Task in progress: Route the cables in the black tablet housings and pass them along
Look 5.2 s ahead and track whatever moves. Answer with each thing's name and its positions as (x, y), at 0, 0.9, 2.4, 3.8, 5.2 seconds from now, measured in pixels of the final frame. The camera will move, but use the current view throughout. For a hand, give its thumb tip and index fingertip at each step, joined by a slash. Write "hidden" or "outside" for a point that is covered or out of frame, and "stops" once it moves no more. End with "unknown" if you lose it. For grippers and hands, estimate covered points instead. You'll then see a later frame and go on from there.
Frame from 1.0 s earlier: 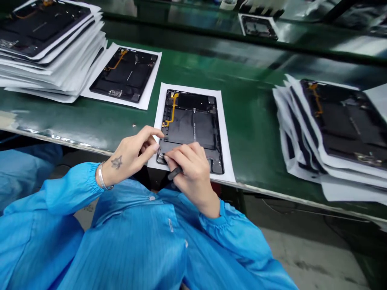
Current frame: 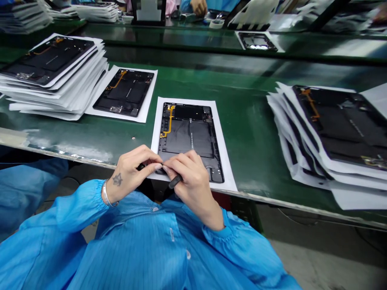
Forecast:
thin black pointed tool: (176, 180) (173, 192) hidden hidden (226, 210)
left hand: (161, 164)/(162, 164) (156, 166)/(158, 168) (162, 173)/(170, 153) (162, 173)/(169, 153) (152, 171)/(160, 165)
right hand: (165, 165)/(162, 170) (168, 173)/(161, 169) (177, 171)/(156, 163) (170, 170)/(156, 167) (223, 202)/(189, 187)

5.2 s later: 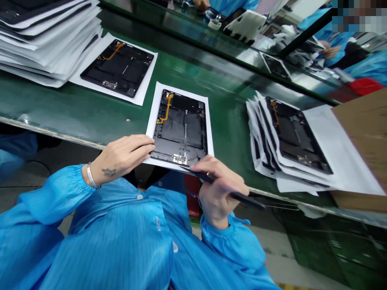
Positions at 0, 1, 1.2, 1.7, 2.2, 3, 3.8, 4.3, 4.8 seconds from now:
thin black pointed tool: (224, 188) (200, 180) (188, 150) (183, 153) (186, 156) (196, 181) (183, 159) (186, 154) (283, 180)
left hand: (147, 154)/(155, 149) (157, 166)/(162, 153) (158, 167)/(166, 151) (157, 164)/(165, 151) (151, 157)/(156, 153) (166, 159)/(169, 154) (141, 152)/(154, 151) (134, 151)/(149, 151) (170, 164)/(187, 163)
right hand: (225, 180)/(186, 169) (184, 166)/(179, 155) (172, 147)/(164, 147) (167, 149)/(160, 151) (170, 153)/(164, 154) (179, 168)/(170, 166) (165, 154)/(158, 153) (173, 148)/(165, 150) (265, 169)/(250, 155)

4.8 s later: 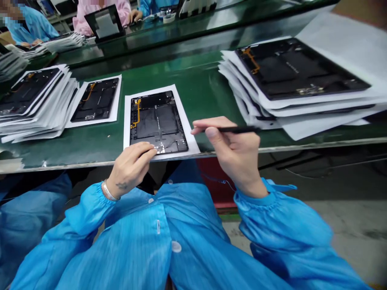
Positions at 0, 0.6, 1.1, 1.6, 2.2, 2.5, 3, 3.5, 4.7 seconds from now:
thin black pointed tool: (227, 130) (190, 157) (210, 141) (205, 135) (192, 141) (188, 141) (199, 127) (207, 128) (195, 142)
left hand: (146, 158)/(159, 151) (163, 155)/(167, 147) (166, 157)/(169, 147) (166, 157)/(169, 147) (161, 157)/(167, 149) (161, 156)/(167, 148) (161, 156)/(168, 149) (161, 157)/(168, 148) (159, 153)/(166, 149)
right hand: (207, 128)/(192, 122) (183, 151)/(171, 144) (196, 139)/(186, 137) (187, 137)/(178, 139) (176, 142)/(170, 146) (173, 144)/(168, 147) (183, 134)/(179, 137) (191, 133)/(186, 137) (178, 144)/(173, 148)

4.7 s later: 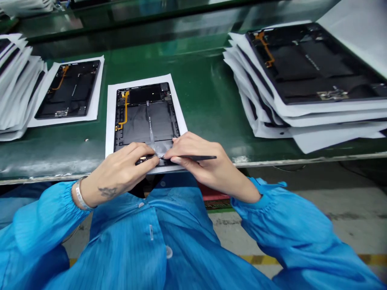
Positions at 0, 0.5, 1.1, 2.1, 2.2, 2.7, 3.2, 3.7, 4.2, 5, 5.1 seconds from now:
black tablet housing with white sheet: (146, 122) (146, 122) (146, 122) (143, 129) (137, 126) (107, 93) (67, 89) (69, 92) stops
thin black pointed tool: (192, 158) (231, 127) (144, 170) (145, 175) (140, 175) (125, 178) (121, 177) (122, 183) hidden hidden hidden
left hand: (148, 165)/(157, 160) (153, 197)/(164, 189) (139, 187)/(135, 181) (94, 158)/(104, 160) (77, 136)/(103, 141) (64, 79)/(68, 82) (34, 68)/(27, 62) (112, 148)/(119, 133) (111, 149)/(113, 131) stops
right hand: (171, 159)/(165, 163) (214, 121)/(195, 123) (147, 164)/(135, 168) (139, 161)/(134, 169) (131, 161)/(125, 169) (123, 165)/(114, 171) (119, 166)/(121, 173) (120, 171)/(121, 177) (321, 97)/(296, 104) (319, 111)/(305, 112) (317, 112)/(305, 110)

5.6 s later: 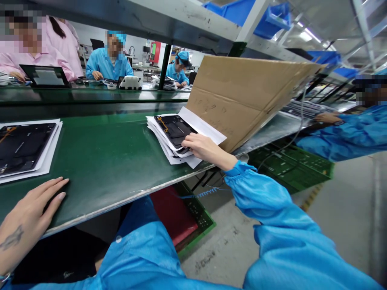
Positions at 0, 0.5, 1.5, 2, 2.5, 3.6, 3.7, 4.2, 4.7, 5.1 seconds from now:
black tablet housing with white sheet: (178, 131) (183, 133) (98, 174) (95, 174) stops
thin black pointed tool: hidden hidden (163, 190) (128, 182) (120, 187) (98, 204) (98, 201) (100, 200) (67, 227) (66, 226)
left hand: (62, 197)/(68, 181) (150, 136)/(150, 143) (75, 181)/(79, 182) unknown
right hand: (192, 147)/(185, 150) (184, 144)/(175, 146) (151, 190)/(134, 182) (109, 183)/(110, 183) (111, 184)/(102, 178) (86, 206)/(70, 203) (85, 205)/(70, 202) (87, 203)/(73, 201) (75, 208)/(59, 214) (67, 209)/(59, 221)

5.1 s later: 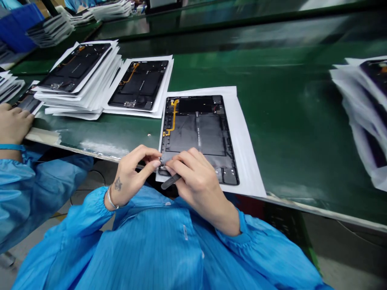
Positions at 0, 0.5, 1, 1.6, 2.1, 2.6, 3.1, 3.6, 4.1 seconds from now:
thin black pointed tool: (172, 180) (175, 179) (173, 192) (170, 192) (170, 191) (194, 173) hidden hidden hidden
left hand: (160, 161)/(161, 155) (164, 163)/(164, 164) (161, 163)/(163, 167) (156, 167)/(160, 165) (150, 174)/(162, 166) (163, 175)/(168, 154) (165, 177)/(171, 152) stops
right hand: (174, 166)/(167, 172) (175, 165)/(167, 171) (170, 175)/(165, 169) (170, 176)/(164, 170) (170, 176)/(163, 168) (186, 175)/(176, 155) (182, 172)/(161, 162) (178, 172)/(163, 166) (171, 175)/(167, 172)

